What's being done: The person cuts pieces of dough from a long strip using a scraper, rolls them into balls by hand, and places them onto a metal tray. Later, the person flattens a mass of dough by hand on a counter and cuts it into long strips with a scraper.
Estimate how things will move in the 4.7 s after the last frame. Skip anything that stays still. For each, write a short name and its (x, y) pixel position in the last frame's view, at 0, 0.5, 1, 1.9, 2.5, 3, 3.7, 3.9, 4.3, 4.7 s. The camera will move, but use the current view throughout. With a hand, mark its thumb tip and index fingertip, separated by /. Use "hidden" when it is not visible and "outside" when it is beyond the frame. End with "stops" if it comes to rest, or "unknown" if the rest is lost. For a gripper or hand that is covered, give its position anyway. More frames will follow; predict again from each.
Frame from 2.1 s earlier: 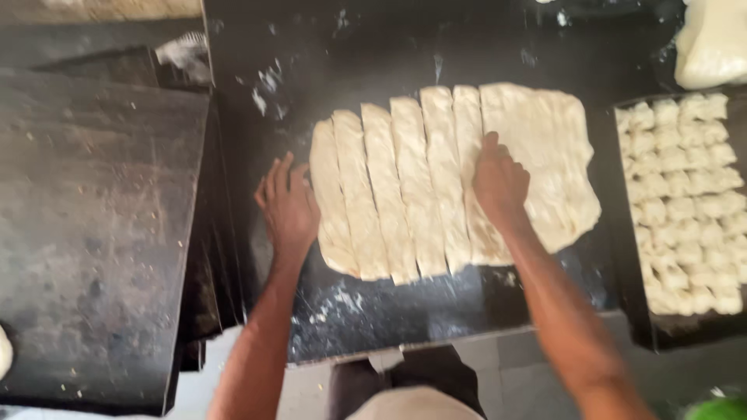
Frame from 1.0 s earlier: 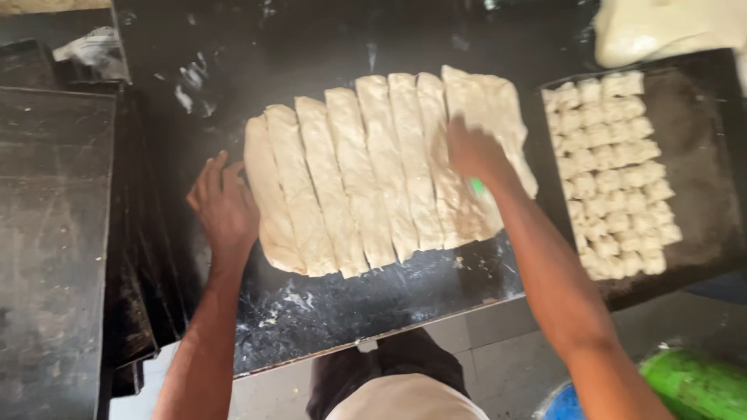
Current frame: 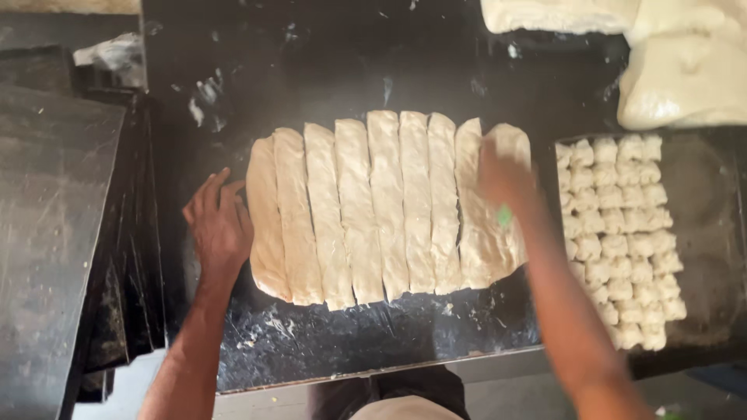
green-handled dough scraper: (503, 215) (516, 258) (514, 239) (511, 198) stops
long dough strip: (358, 210) (358, 210) (358, 210) (358, 210) (358, 210) (358, 210) (430, 331) (505, 379) (448, 357) (416, 331)
left hand: (237, 201)/(239, 184) (235, 202)/(236, 184) (240, 191)/(242, 175) (243, 206)/(244, 191) (227, 213)/(227, 197) (225, 215)/(226, 198) (386, 315)/(374, 237) (408, 332)/(442, 305) (404, 399)/(368, 336) (510, 327)/(508, 309)
right hand: (482, 133)/(488, 118) (501, 196)/(505, 184) (519, 138)/(528, 116) (384, 230)/(406, 181) (485, 316)/(489, 293) (328, 127)/(339, 109) (456, 380)/(451, 317) outside/(530, 407) (531, 339)/(525, 300) (545, 330)/(533, 303)

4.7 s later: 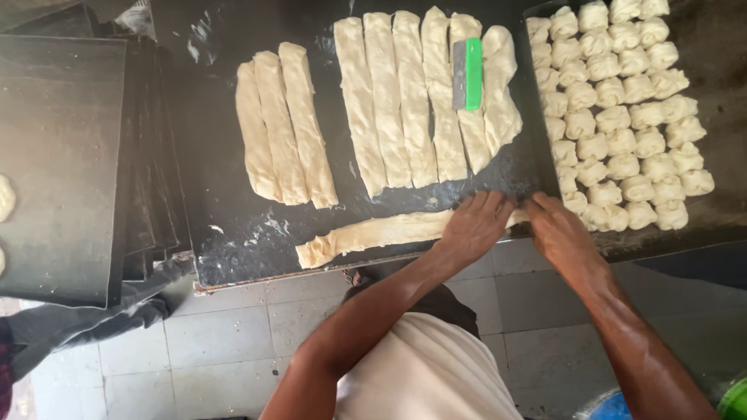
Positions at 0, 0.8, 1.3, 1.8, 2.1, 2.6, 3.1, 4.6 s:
green-handled dough scraper: (467, 73) (467, 73) (467, 73) (452, 70) (440, 75) (233, 265) (325, 234) (522, 162)
long dough strip: (403, 230) (401, 266) (364, 254) (334, 270) (334, 270) (334, 270) (334, 270) hidden
small dough piece: hidden hidden hidden hidden hidden hidden (218, 268) (340, 252)
left hand: (504, 230)/(498, 210) (337, 278)/(333, 260) (292, 280)/(286, 240) (273, 297)/(257, 257) (275, 303)/(261, 264) (253, 326)/(220, 290) (232, 280)/(229, 263) (349, 257)/(353, 235)
right hand: (535, 225)/(521, 199) (355, 298)/(379, 238) (273, 314)/(301, 250) (424, 120)/(437, 95) (432, 102)/(444, 60) (246, 275)/(235, 254) (316, 248)/(316, 227) (511, 164)/(528, 141)

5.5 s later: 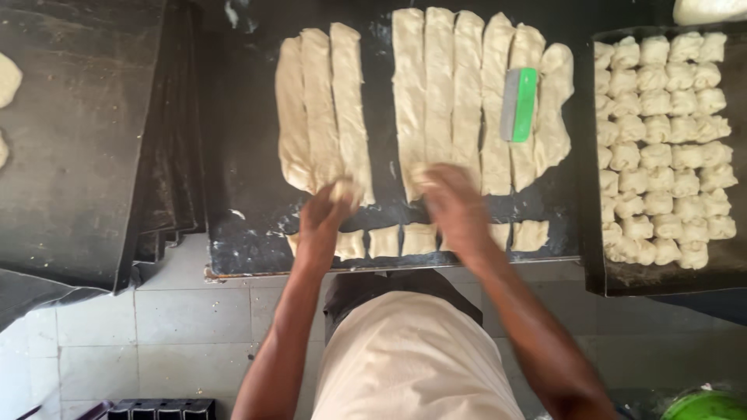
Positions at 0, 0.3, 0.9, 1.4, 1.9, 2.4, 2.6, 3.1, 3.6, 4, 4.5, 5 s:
small dough piece: (344, 190) (398, 142) (399, 230) (405, 244) (517, 250) (702, 261) (708, 262) stops
small dough piece: (498, 236) (498, 236) (498, 236) (498, 236) (498, 236) (498, 236) (499, 235) (464, 186) (520, 212) (462, 242) (454, 249) (541, 237)
small dough piece: (530, 236) (530, 236) (530, 236) (530, 236) (530, 236) (530, 236) (530, 236) (529, 207) (523, 206) stops
left hand: (351, 197)/(351, 178) (403, 141)/(398, 124) (390, 248)/(408, 209) (396, 258)/(410, 237) (504, 235)/(518, 239) (582, 179)/(598, 164) (503, 234)/(514, 212) (465, 185)/(469, 181) (516, 219)/(519, 201) (461, 252)/(479, 226) (447, 261)/(464, 241) (523, 244)/(538, 233)
right hand: (433, 190)/(432, 172) (384, 183)/(387, 154) (404, 236)/(410, 203) (412, 251)/(434, 229) (507, 267)/(519, 247) (701, 258)/(711, 257) (671, 260)/(707, 253) (513, 229)/(524, 224) (501, 283)/(490, 259) (472, 252)/(475, 236) (465, 257)/(464, 235) (535, 253)/(552, 236)

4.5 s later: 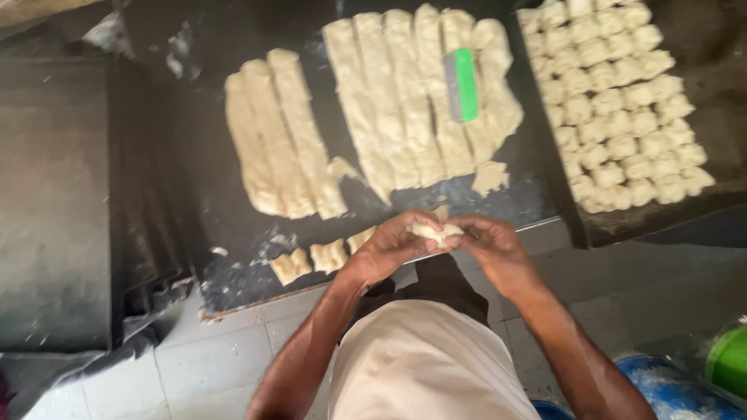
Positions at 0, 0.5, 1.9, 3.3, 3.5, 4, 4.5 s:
small dough piece: (437, 232) (502, 205) outside stops
small dough piece: hidden hidden (466, 169) (403, 231) (409, 222) (486, 191) outside
left hand: (433, 246)/(444, 222) (504, 208)/(516, 193) (473, 172)/(463, 157) (400, 244)/(403, 213) (408, 223)/(412, 205) (479, 184)/(488, 180) (387, 165)/(402, 153)
right hand: (449, 237)/(444, 216) (516, 213)/(526, 192) (483, 192)/(484, 183) (417, 234)/(413, 223) (441, 269)/(429, 261) (492, 204)/(498, 177) outside

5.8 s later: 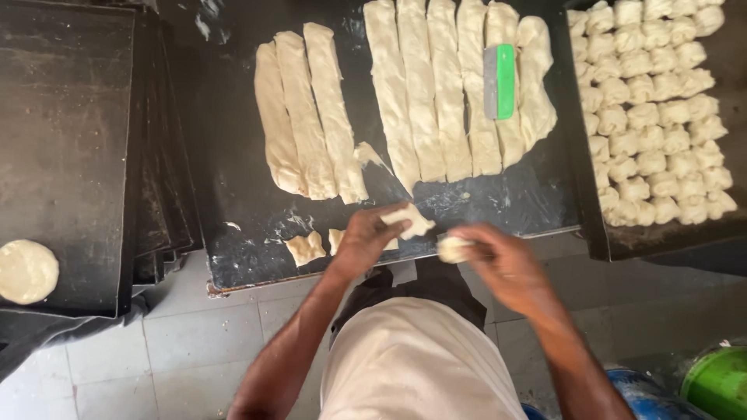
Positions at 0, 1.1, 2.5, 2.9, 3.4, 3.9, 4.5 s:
small dough piece: (409, 220) (435, 232) (690, 56) stops
small dough piece: (357, 239) (357, 239) (357, 239) (361, 233) (319, 220) (389, 229) (424, 230)
left hand: (409, 226)/(409, 204) (436, 232)/(443, 214) (363, 184)/(363, 163) (347, 247)/(361, 229) (322, 227)/(315, 211) (390, 234)/(402, 213) (414, 233)/(422, 214)
right hand: (462, 251)/(458, 233) (446, 249)/(444, 238) (686, 59)/(726, 34) (524, 114)/(515, 109) (368, 205)/(364, 200) (402, 242)/(394, 225) (435, 250)/(431, 241)

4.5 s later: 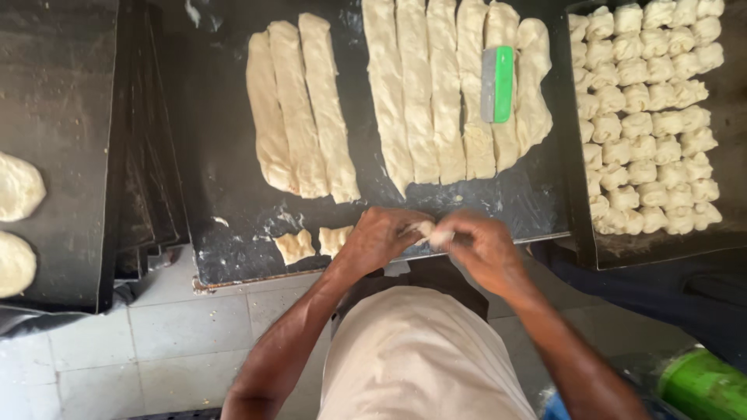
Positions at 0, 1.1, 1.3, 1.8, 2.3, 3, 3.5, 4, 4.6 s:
small dough piece: (433, 233) outside (712, 88) stops
small dough piece: (334, 240) (334, 240) (322, 240) (291, 239) (354, 215) (392, 244) (433, 245) (507, 203) outside
left hand: (422, 235)/(431, 216) (437, 146)/(449, 135) (350, 209)/(349, 190) (292, 233)/(289, 210) (361, 223)/(358, 203) (392, 238)/(411, 221) (421, 231)/(428, 213) (485, 205)/(492, 207) (397, 157)/(407, 151)
right hand: (444, 253)/(440, 245) outside (710, 107)/outside (485, 162)/(479, 148) (473, 169)/(470, 160) (407, 256)/(405, 235) (453, 265)/(447, 256) (492, 235)/(504, 207) outside

